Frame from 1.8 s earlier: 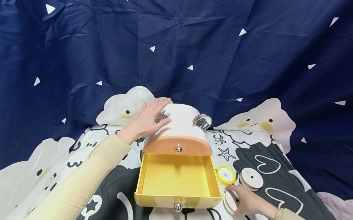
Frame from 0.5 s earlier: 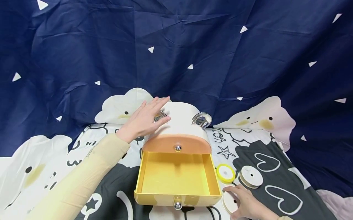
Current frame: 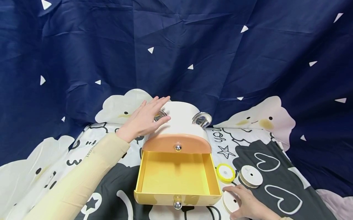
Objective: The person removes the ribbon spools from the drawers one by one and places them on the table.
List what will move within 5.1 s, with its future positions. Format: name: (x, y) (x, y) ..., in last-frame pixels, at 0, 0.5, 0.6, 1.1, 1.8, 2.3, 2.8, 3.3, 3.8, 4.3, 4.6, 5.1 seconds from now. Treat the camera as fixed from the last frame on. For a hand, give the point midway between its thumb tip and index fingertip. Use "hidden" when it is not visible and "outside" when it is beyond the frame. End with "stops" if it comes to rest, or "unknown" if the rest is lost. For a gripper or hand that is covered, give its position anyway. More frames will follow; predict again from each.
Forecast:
right hand: (230, 204) (230, 203) (230, 204) (232, 201) (234, 182) (226, 183) (210, 191) (188, 208) (173, 216) (168, 214) stops

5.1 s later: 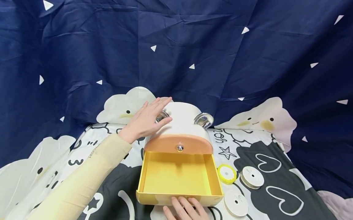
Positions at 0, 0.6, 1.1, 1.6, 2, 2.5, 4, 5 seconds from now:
yellow drawer: (180, 181) (180, 180) (179, 177) (178, 172) (177, 169) (177, 165) (178, 158) (178, 158)
right hand: (171, 212) (172, 209) (173, 204) (174, 195) (174, 186) (173, 175) (175, 162) (176, 166)

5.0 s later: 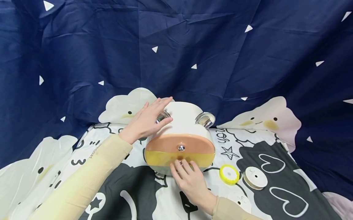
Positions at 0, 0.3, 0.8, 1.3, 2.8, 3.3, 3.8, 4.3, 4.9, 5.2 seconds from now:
right hand: (178, 167) (177, 171) (173, 180) (175, 178) (175, 174) (176, 174) (176, 173) (175, 170) stops

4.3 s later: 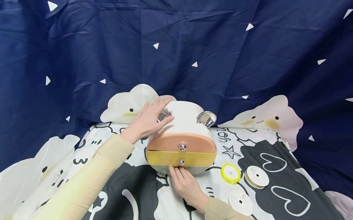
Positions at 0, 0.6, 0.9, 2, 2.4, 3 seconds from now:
gray-green drawer: (180, 170) (180, 170) (180, 170) (180, 174) (179, 177) (178, 182)
right hand: (176, 169) (175, 170) (176, 170) (175, 181) (176, 191) (175, 203)

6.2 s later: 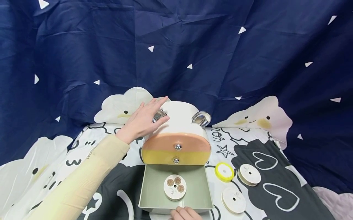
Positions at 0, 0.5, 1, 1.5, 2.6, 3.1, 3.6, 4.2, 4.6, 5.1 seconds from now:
white ribbon spool with brown circles: (175, 187) (175, 187) (175, 187) (175, 187) (172, 184) (174, 183) (174, 185) (189, 182) (214, 179) (246, 183)
right hand: (175, 217) (177, 196) (178, 187) (173, 190) (174, 193) (176, 191) (177, 190) (193, 186) (213, 181) (241, 184)

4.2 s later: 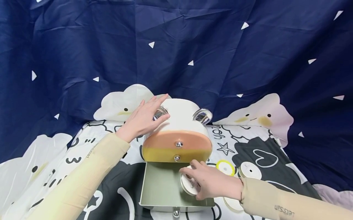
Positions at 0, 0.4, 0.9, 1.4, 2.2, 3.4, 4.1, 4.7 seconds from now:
white ribbon spool with brown circles: (191, 182) (215, 178) (246, 181) (260, 190) (262, 199) stops
right hand: (194, 184) (215, 179) (243, 182) (259, 191) (261, 198) (259, 200) (259, 197) (243, 182)

